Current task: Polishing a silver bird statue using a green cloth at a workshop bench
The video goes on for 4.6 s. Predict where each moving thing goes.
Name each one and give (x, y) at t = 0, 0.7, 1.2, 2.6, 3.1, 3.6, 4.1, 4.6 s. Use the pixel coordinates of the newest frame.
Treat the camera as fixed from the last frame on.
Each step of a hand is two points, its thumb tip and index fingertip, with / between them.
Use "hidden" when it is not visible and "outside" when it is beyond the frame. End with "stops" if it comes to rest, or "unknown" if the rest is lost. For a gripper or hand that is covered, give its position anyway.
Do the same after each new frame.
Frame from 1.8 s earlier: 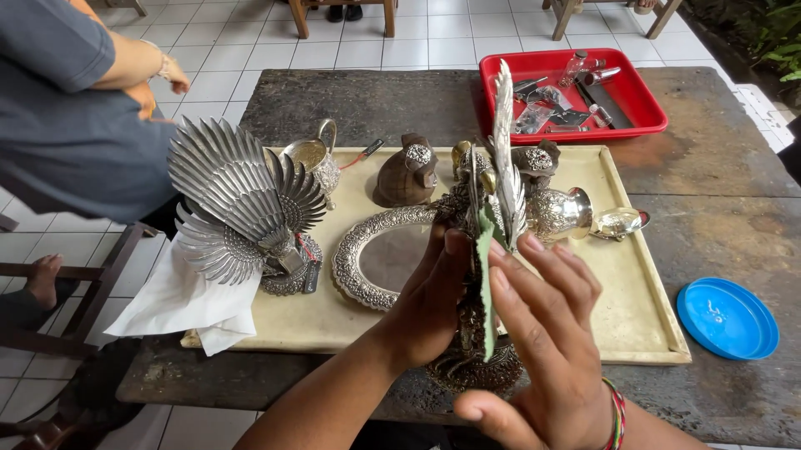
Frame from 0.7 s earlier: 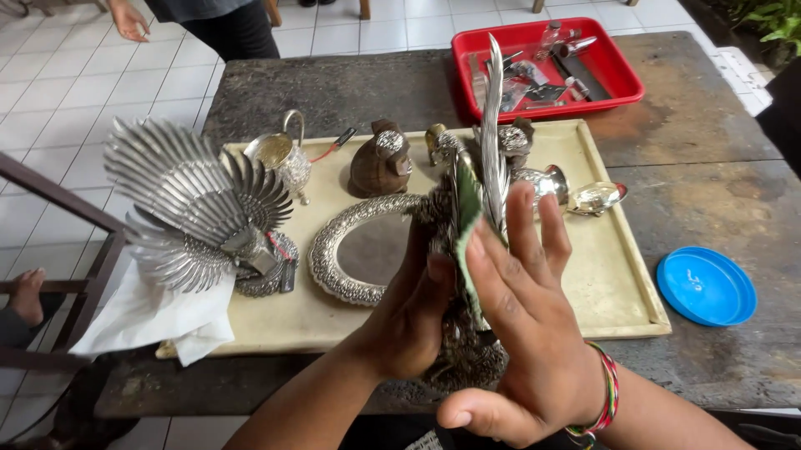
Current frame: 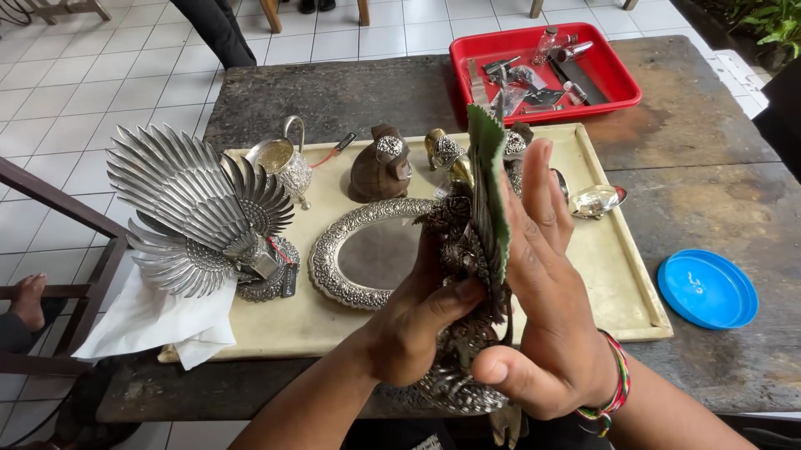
silver winged bird statue: (466, 250) (465, 246) (453, 242) (465, 246) (464, 250) (478, 249) (472, 246) (486, 245)
green polishing cloth: (491, 188) (483, 191) (463, 188) (494, 180) (483, 221) (510, 152) (501, 163) (538, 284)
left hand: (476, 279)/(492, 224) (465, 255)/(491, 192) (446, 238)/(478, 186) (472, 265)/(487, 219) (459, 257)/(491, 202) (483, 275)/(488, 207) (472, 275)/(478, 206) (485, 279)/(494, 216)
right hand: (490, 364)/(500, 181) (476, 372)/(490, 207) (460, 355)/(465, 209) (450, 377)/(500, 200) (434, 402)/(481, 263) (505, 364)/(550, 178) (521, 414)/(523, 219) (569, 396)/(529, 261)

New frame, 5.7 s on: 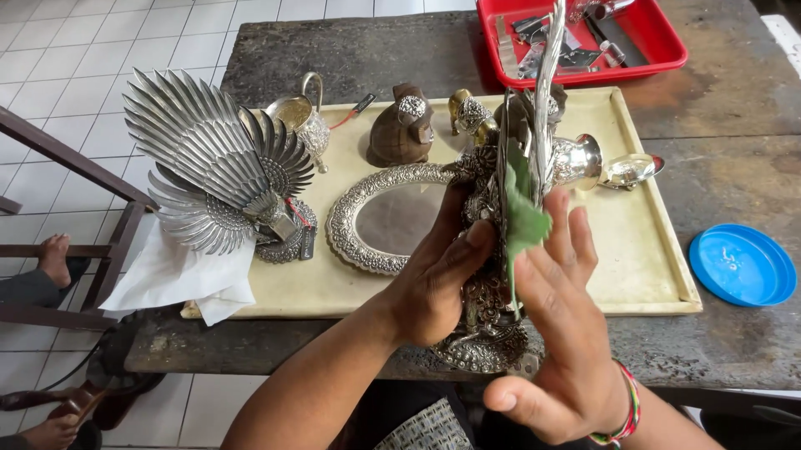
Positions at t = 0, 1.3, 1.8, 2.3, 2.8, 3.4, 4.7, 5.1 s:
silver winged bird statue: (493, 212) (490, 213) (492, 211) (481, 205) (497, 211) (487, 207) (475, 208) (491, 201)
green polishing cloth: (522, 219) (518, 148) (549, 153) (525, 164) (548, 143) (535, 177) (520, 228) (517, 258)
left hand: (477, 265)/(490, 229) (490, 238)/(498, 158) (497, 238)/(512, 155) (483, 228)/(503, 154) (499, 239)/(517, 156) (484, 223)/(508, 157) (459, 255)/(481, 216) (479, 277)/(488, 229)
right hand: (499, 396)/(521, 259) (519, 365)/(528, 177) (551, 402)/(557, 198) (508, 386)/(527, 218) (509, 385)/(549, 197) (487, 390)/(519, 226) (514, 346)/(519, 294) (526, 361)/(520, 263)

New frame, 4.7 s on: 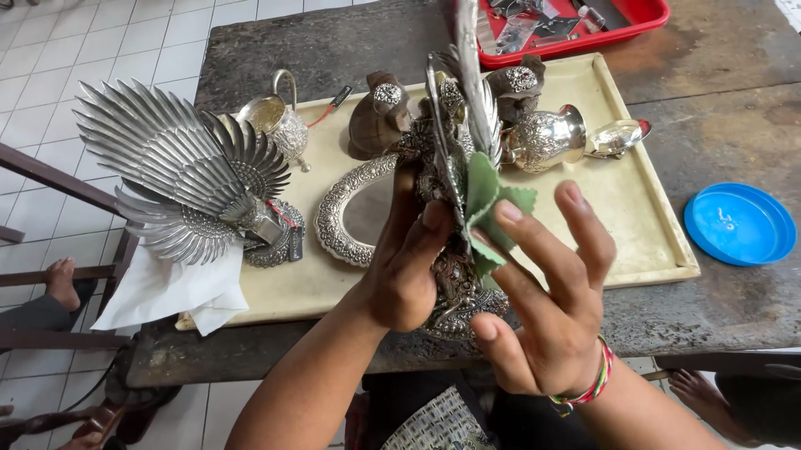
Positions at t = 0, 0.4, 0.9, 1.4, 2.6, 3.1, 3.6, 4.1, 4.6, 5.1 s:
silver winged bird statue: (448, 194) (460, 185) (487, 196) (472, 206) (503, 213) (492, 209) (498, 204) (484, 180) (516, 162) (473, 171)
green polishing cloth: (491, 210) (490, 241) (532, 207) (513, 248) (561, 245) (554, 293) (659, 227) (583, 208) (642, 110) (584, 114)
left hand: (437, 243)/(454, 201) (457, 263)/(458, 214) (481, 255)/(493, 189) (454, 248)/(450, 209) (476, 265)/(490, 224) (466, 259)/(482, 223) (466, 251)/(514, 221) (496, 217)/(443, 146) (495, 207)/(377, 110) (457, 200)/(440, 173)
right hand: (491, 331)/(497, 277) (505, 345)/(494, 245) (569, 361)/(507, 198) (530, 304)/(518, 228) (565, 242)/(585, 226) (570, 280)/(518, 254) (694, 226)/(720, 161) (595, 286)/(578, 198) (606, 134)/(614, 95) (554, 149)/(554, 124)

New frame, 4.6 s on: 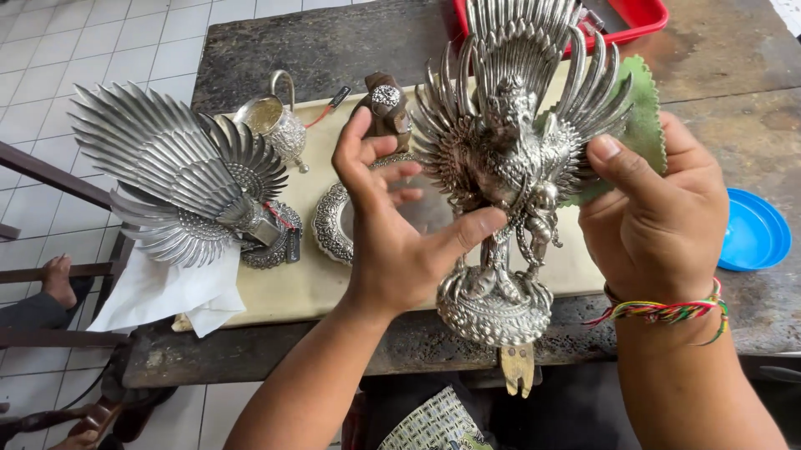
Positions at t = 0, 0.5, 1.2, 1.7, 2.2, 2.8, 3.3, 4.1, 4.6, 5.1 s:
silver winged bird statue: (511, 169) (468, 178) (423, 187) (417, 184) (422, 187) (432, 182) (443, 189) (468, 167) (456, 161) (449, 170)
green polishing cloth: (636, 119) (578, 122) (474, 154) (481, 132) (474, 104) (492, 103) (499, 91) (554, 68) (531, 66) (540, 78)
left hand: (489, 216)/(371, 116) (451, 207)/(435, 179) (414, 195)/(427, 159) (404, 181)/(405, 141) (415, 188)/(421, 142) (442, 198)/(434, 147) (452, 211)/(449, 149) (467, 231)/(469, 190) (454, 227)/(450, 185) (466, 223)/(456, 189)
right hand: (599, 143)/(608, 103) (548, 157)/(548, 132) (491, 284)/(473, 185) (482, 268)/(475, 171) (477, 247)/(468, 141) (490, 243)/(487, 147) (495, 233)/(495, 136) (526, 213)/(538, 121) (520, 225)/(517, 120) (521, 243)/(523, 132)

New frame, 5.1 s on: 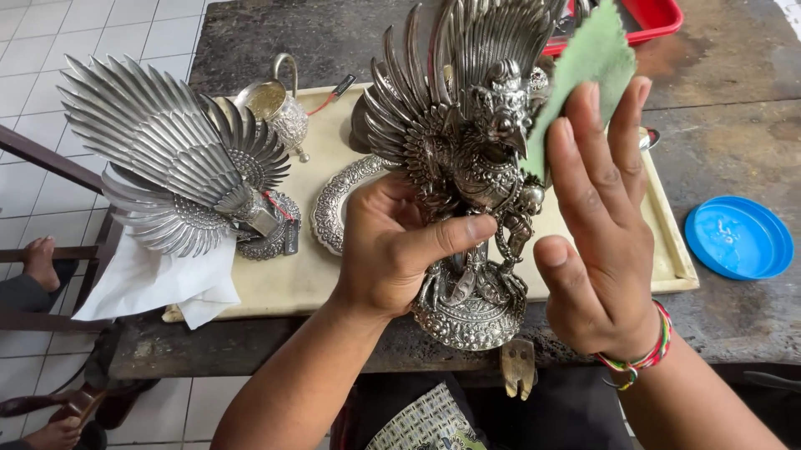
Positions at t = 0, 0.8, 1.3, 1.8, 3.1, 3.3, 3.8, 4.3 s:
silver winged bird statue: (476, 169) (494, 178) (486, 176) (484, 173) (497, 187) (509, 193) (515, 195) (532, 211)
green polishing cloth: (586, 75) (605, 126) (609, 69) (589, 120) (643, 82) (674, 64) (675, 69) (654, 124)
left hand: (491, 225)/(482, 189) (494, 241)/(490, 194) (488, 244)/(485, 194) (487, 237)/(484, 189) (497, 251)/(492, 211) (504, 259)/(502, 217) (504, 259)/(499, 219) (520, 272)/(513, 239)
right hand: (553, 249)/(561, 132) (536, 297)/(563, 187) (553, 258)/(593, 126) (544, 299)/(558, 183) (579, 264)/(601, 130) (598, 234)/(644, 84) (591, 248)/(618, 109) (665, 123)/(694, 97)

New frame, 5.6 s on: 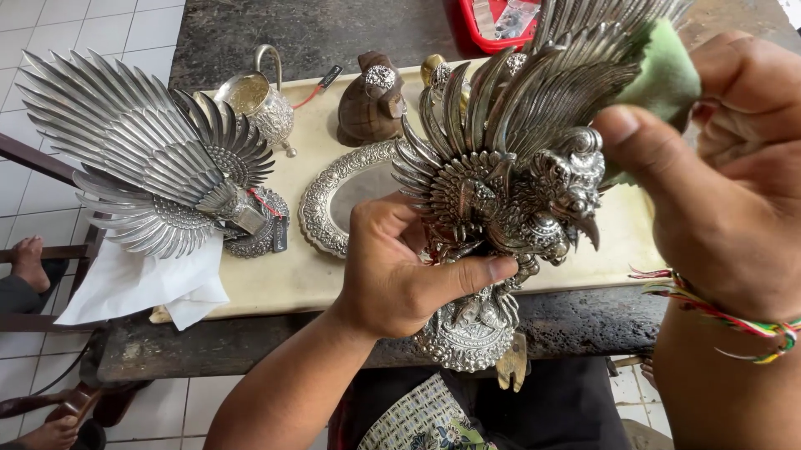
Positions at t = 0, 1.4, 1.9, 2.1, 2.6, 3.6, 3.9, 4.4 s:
silver winged bird statue: (523, 206) (525, 217) (514, 193) (493, 177) (485, 171) (494, 178) (494, 178) (470, 159)
green polishing cloth: (661, 81) (692, 111) (661, 78) (618, 76) (605, 75) (634, 87) (669, 74) (665, 89)
left hand: (511, 262)/(506, 234) (517, 278)/(512, 247) (503, 256)/(497, 228) (488, 238)/(485, 198) (484, 227)/(479, 182) (496, 235)/(488, 190) (495, 236)/(488, 194) (463, 213)/(457, 180)
right hand: (606, 116)/(668, 106) (705, 108)/(705, 98) (653, 97)/(645, 100) (597, 131)/(622, 72) (577, 137)/(567, 103) (569, 164)/(579, 116) (623, 127)/(633, 107) (646, 100)/(646, 85)

